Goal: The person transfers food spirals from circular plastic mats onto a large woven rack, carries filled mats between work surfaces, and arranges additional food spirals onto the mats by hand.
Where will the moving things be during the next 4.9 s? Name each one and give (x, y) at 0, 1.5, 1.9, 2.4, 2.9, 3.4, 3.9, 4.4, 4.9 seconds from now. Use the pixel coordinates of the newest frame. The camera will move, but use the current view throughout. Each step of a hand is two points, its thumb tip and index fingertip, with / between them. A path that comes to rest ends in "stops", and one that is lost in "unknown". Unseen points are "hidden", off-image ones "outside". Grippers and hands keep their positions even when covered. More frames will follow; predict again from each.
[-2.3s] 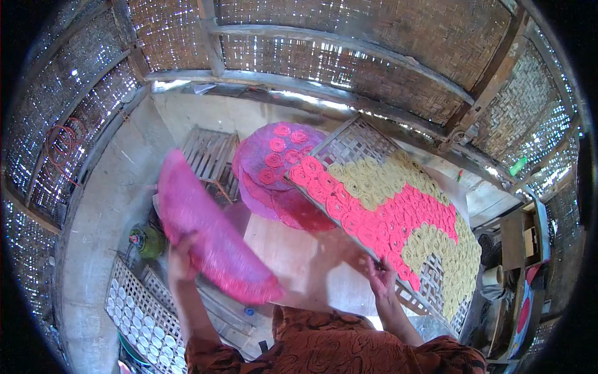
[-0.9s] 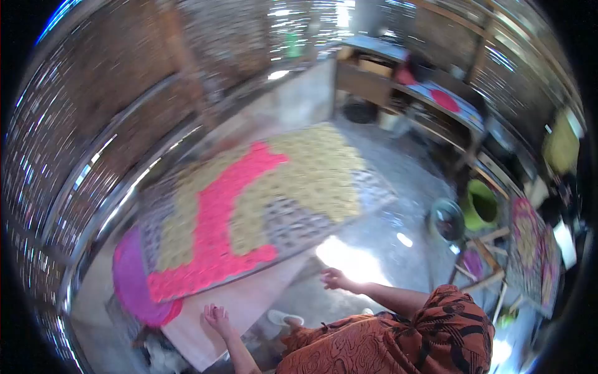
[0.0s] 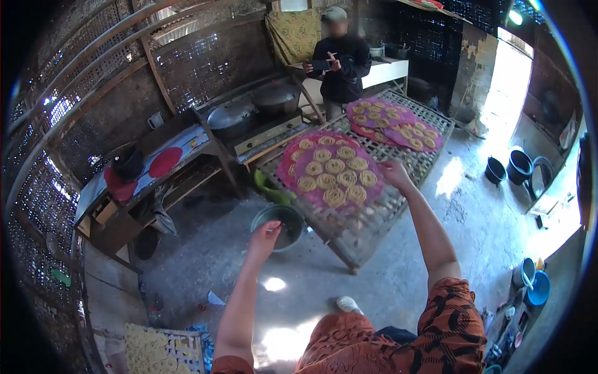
purple round plastic mat: (336, 175) (311, 167) (197, 357) hidden outside stops
red-pink round mat with purple rim: (304, 154) (269, 132) (132, 335) hidden hidden hidden hidden hidden hidden
left hand: (277, 228)/(277, 223) (252, 174)/(247, 169) outside unknown
right hand: (378, 167)/(379, 168) (316, 118)/(310, 113) (145, 315)/(139, 314) unknown

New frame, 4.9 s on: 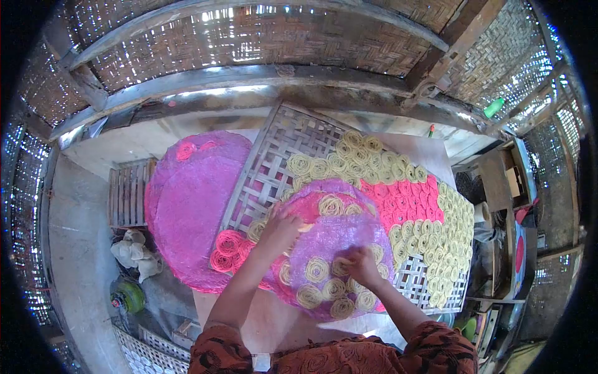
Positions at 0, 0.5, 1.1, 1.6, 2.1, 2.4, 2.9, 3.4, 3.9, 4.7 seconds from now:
yellow food spiral: (342, 266) (321, 151) (325, 156) (328, 160) hidden hidden hidden hidden hidden hidden
yellow food spiral: (301, 227) (270, 195) (302, 144) (310, 154) hidden hidden hidden hidden hidden hidden
yellow food spiral: (374, 252) (374, 252) (371, 254) (368, 255) (419, 271) (408, 264) stops
yellow food spiral: (317, 270) (317, 270) (317, 268) (317, 272) (334, 290) (377, 278) (428, 267) stops
yellow food spiral: (357, 283) (357, 283) (357, 283) (357, 283) (357, 283) (357, 283) (356, 280) (351, 278) (367, 304) (399, 297)
yellow food spiral: (381, 272) (381, 272) (381, 272) (381, 272) (381, 272) (381, 272) (381, 272) (380, 277) (383, 284) (432, 285)
left hand: (296, 228)/(299, 221) (265, 194)/(263, 189) (327, 263)/(331, 249) (324, 273)/(325, 264) (349, 293)/(347, 286) (390, 280)/(387, 276) (384, 277)/(385, 267) (365, 286)/(365, 280) (384, 323)/(383, 319) (407, 303)/(404, 296)
right hand: (345, 264)/(346, 256) (328, 151)/(330, 148) (312, 142)/(309, 135) (370, 260)/(361, 253) (429, 270)/(429, 267) (420, 267)/(420, 262) (440, 265)/(438, 260) (396, 285)/(394, 278) (398, 286)/(397, 279) (425, 302)/(421, 297)

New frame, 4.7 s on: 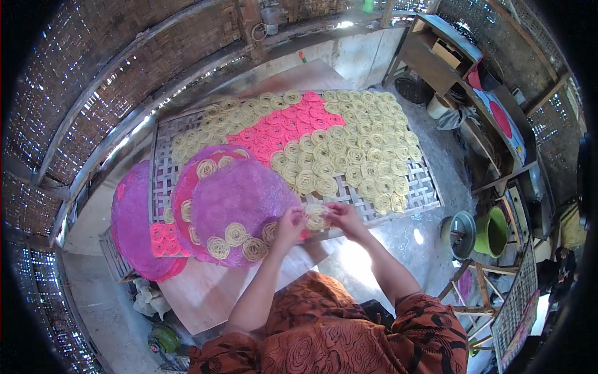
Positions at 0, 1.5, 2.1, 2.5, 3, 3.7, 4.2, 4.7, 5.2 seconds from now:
purple round plastic mat: (243, 211) (243, 211) (243, 211) (243, 211) (263, 217) (263, 213) (267, 213) (197, 238) (149, 220)
yellow food spiral: (254, 249) (254, 249) (305, 250) (362, 205) (363, 205) hidden hidden hidden hidden
yellow food spiral: (235, 234) (235, 234) (237, 237) (311, 241) (384, 219) (376, 216) stops
yellow food spiral: (218, 248) (218, 248) (218, 248) (218, 248) (260, 262) (255, 265) (260, 259) (266, 251) (298, 197)
left hand: (303, 218)/(298, 211) (234, 239)/(230, 226) (235, 239)/(231, 234) (306, 242)/(302, 237) (274, 262)/(262, 255) (241, 265)/(238, 266) (246, 261)/(243, 260) (131, 248)/(133, 247) (128, 263)/(130, 263)
right hand: (327, 209)/(323, 205) (293, 227)/(288, 218) (309, 245)/(308, 234) (373, 201)/(374, 193) (383, 215)/(382, 211) (263, 271)/(255, 263) (264, 276)/(256, 271) (267, 246)/(265, 237) (307, 193)/(308, 187)

